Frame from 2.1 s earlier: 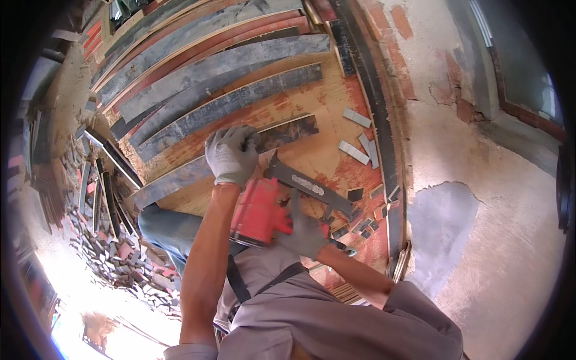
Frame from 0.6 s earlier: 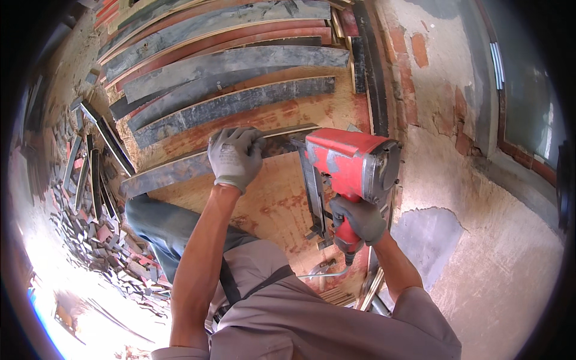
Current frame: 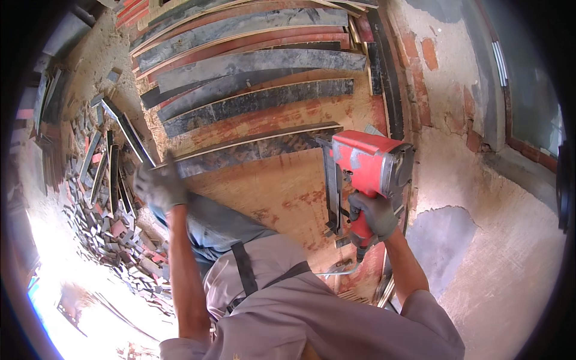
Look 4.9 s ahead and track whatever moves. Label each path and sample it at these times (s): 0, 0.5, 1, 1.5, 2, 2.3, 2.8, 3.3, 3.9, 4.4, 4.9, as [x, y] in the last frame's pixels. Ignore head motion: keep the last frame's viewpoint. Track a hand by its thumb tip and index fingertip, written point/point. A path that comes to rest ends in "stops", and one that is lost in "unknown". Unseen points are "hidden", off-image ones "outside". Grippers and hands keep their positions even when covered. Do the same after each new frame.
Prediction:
red pneumatic nail gun: [364, 167] [360, 178] [357, 180] [357, 179] [343, 177] [344, 178] [330, 177] [338, 180] [325, 183] [317, 187] [307, 188]
joined dark plywood strips: [248, 150] [252, 150] [265, 150] [265, 150] [268, 147] [269, 144] [277, 143] [285, 140] [300, 139] [301, 135] [301, 134]
left hand: [163, 153]/[144, 163] [157, 171]/[164, 170] [173, 172]/[177, 168] [172, 168]/[177, 168] [171, 170]/[178, 166] [174, 169]/[181, 167] [188, 170]/[192, 167] [194, 166]/[201, 167] [220, 167]/[223, 164] [224, 166]/[229, 163] [223, 165]/[230, 159]
right hand: [353, 198]/[355, 207] [351, 198]/[352, 206] [340, 206]/[344, 193] [343, 198]/[341, 211] [327, 212]/[322, 202] [330, 204]/[327, 209] [318, 202]/[317, 208] [324, 208]/[325, 215] [316, 210]/[315, 209] [312, 219]/[314, 218] [302, 221]/[302, 212]

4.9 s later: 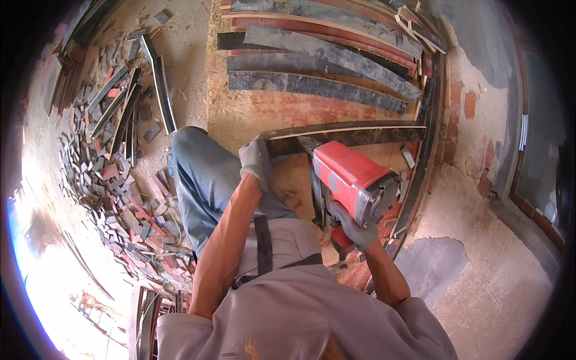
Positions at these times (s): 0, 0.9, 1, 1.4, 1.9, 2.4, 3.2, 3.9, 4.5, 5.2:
red pneumatic nail gun: [348, 182] [320, 197] [306, 195] [290, 195] stops
joined dark plywood strips: [344, 133] [322, 128] [288, 121] [115, 78] [136, 66] stops
gray and black plywood strip: [339, 54] [339, 54] [339, 54] [339, 54] [311, 78] [413, 117] [311, 113] [297, 134] [303, 136] [308, 137]
mottled dark gray plywood strip: [320, 86] [320, 86] [320, 86] [320, 86] [304, 89] [323, 83] [256, 112] [283, 119] [305, 126] [308, 128]
left hand: [266, 135]/[273, 132] [234, 131]/[237, 125] [201, 134]/[202, 124] [101, 170]/[94, 165] [239, 94]/[231, 64] [223, 94]/[238, 76] [207, 104]/[199, 100] [197, 109]/[195, 106] [200, 110]/[194, 107] [212, 113]/[198, 102]
right hand: [332, 211]/[333, 203] [313, 224]/[323, 199] [306, 218]/[323, 192] [337, 154]/[349, 135] [381, 98]/[383, 92] [413, 159]/[425, 132] [368, 161]/[378, 137] [337, 155]/[339, 131] [380, 152]/[380, 148] [380, 154]/[381, 151]

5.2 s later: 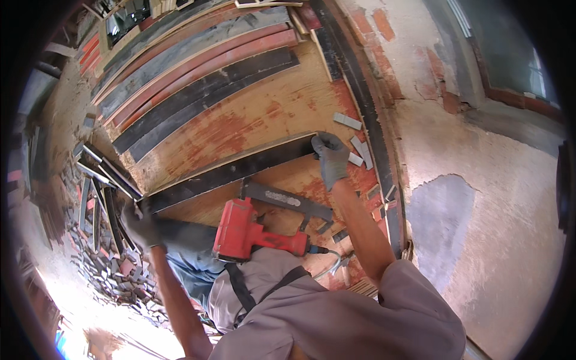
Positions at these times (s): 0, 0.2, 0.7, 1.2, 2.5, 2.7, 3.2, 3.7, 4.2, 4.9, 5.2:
red pneumatic nail gun: [244, 230] [244, 230] [244, 230] [244, 230] [244, 230] [244, 230] [246, 227] [371, 170] [363, 164] [341, 167] [333, 170]
gray and black plywood strip: [230, 171] [225, 171] [227, 170] [232, 169] [244, 164] [235, 169] [231, 168] [231, 168] [230, 169] [224, 171] [224, 171]
mottled dark gray plywood strip: [232, 158] [231, 158] [238, 157] [250, 154] [257, 150] [248, 155] [249, 150] [256, 148] [257, 149] [249, 150] [249, 152]
left hand: [150, 197]/[136, 194] [224, 189]/[208, 159] [232, 183]/[225, 160] [235, 169]/[233, 154] [230, 170]/[233, 160] [231, 168]/[233, 160] [231, 164]/[233, 157] stops
right hand: [315, 138]/[317, 134] [316, 137]/[318, 134] [316, 139]/[318, 135] [315, 142]/[317, 137] [315, 151]/[317, 141] [316, 150]/[318, 142] [261, 248]/[270, 210] [359, 200]/[360, 212] [355, 195]/[360, 206] [340, 203]/[342, 211] [330, 201]/[334, 216]

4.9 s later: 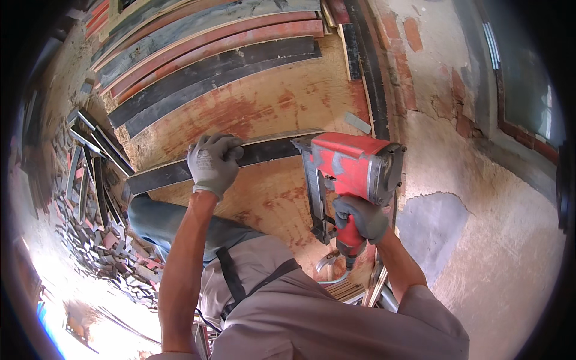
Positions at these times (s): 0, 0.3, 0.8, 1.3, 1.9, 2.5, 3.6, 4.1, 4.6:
red pneumatic nail gun: [349, 171] [343, 175] [323, 176] [316, 178] [334, 191] [329, 184] [329, 181] [308, 183] [289, 195]
gray and black plywood strip: [225, 157] [224, 157] [223, 159] [222, 160] [267, 152] [270, 152] [267, 153] [263, 150] [267, 146]
mottled dark gray plywood strip: [254, 139] [253, 140] hidden hidden [264, 137] [266, 137] [263, 138] [258, 135] [260, 134]
left hand: [235, 149]/[237, 144] [236, 150]/[236, 144] [237, 150]/[235, 147] [173, 148]/[161, 149] [181, 178]/[186, 173] [182, 174]/[187, 171] [181, 175]/[185, 172] [182, 173]/[187, 172] [191, 176]/[197, 173]
right hand: [341, 206]/[341, 214] [333, 204]/[335, 219] [318, 208]/[319, 221] [311, 206]/[313, 219] [323, 216]/[324, 228] [321, 207]/[320, 217] [319, 207]/[320, 218] [299, 213]/[301, 216] [284, 223]/[292, 234]

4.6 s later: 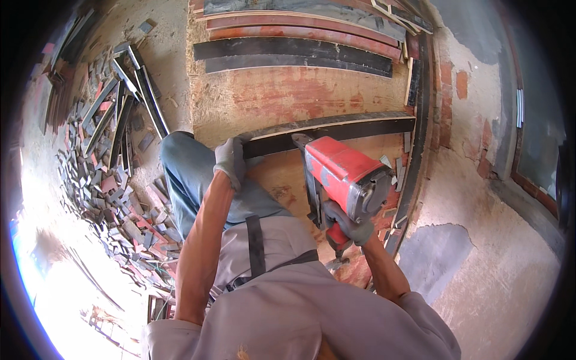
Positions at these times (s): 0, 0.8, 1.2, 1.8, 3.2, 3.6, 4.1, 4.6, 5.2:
red pneumatic nail gun: [342, 178] [327, 179] [315, 180] [289, 193] stops
gray and black plywood strip: [326, 134] [329, 129] [331, 129] [165, 110] [138, 86] stops
mottled dark gray plywood strip: [324, 121] [328, 117] [330, 117] [164, 100] [139, 83] stops
blue-gray plywood strip: [299, 61] [299, 61] [299, 61] [299, 61] [285, 108] [285, 119] stops
black plywood strip: [294, 47] [294, 47] [294, 47] [294, 47] [289, 101] [284, 98] [284, 98] [283, 92] [292, 96]
left hand: [244, 135]/[250, 135] [248, 137]/[255, 135] [249, 135]/[256, 134] [94, 173]/[90, 160] [186, 102]/[177, 90] [185, 97]/[175, 89] [177, 98]/[174, 93] stops
right hand: [330, 203]/[332, 217] [317, 219]/[311, 203] [309, 217]/[304, 200] [300, 213]/[312, 194] [361, 124]/[371, 117] [366, 133]/[372, 128] [384, 125]/[383, 118] [379, 117]/[382, 108] [379, 102]/[375, 103]

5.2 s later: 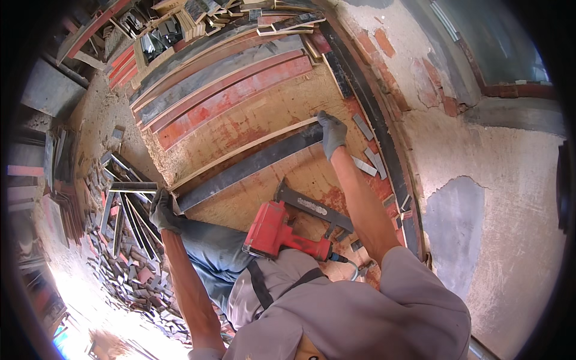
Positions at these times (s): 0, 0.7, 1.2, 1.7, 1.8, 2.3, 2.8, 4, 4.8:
blue-gray plywood strip: [249, 166] [254, 161] [237, 161] [244, 173] [242, 179] [247, 182] stops
black plywood strip: [243, 150] [251, 150] [246, 157] [241, 164] [239, 170] [246, 169] [246, 170] [281, 154] [282, 154]
left hand: [164, 191]/[161, 188] [165, 189]/[163, 188] [159, 199]/[159, 192] [166, 204]/[162, 200] [167, 208]/[163, 204] [166, 210]/[161, 205] [164, 210]/[159, 206] [270, 167]/[267, 159] [270, 165]/[269, 159]
right hand: [320, 112]/[318, 115] [337, 126]/[336, 120] [317, 123]/[317, 116] [321, 140]/[321, 135] [321, 147]/[322, 141] [320, 154]/[324, 144] stops

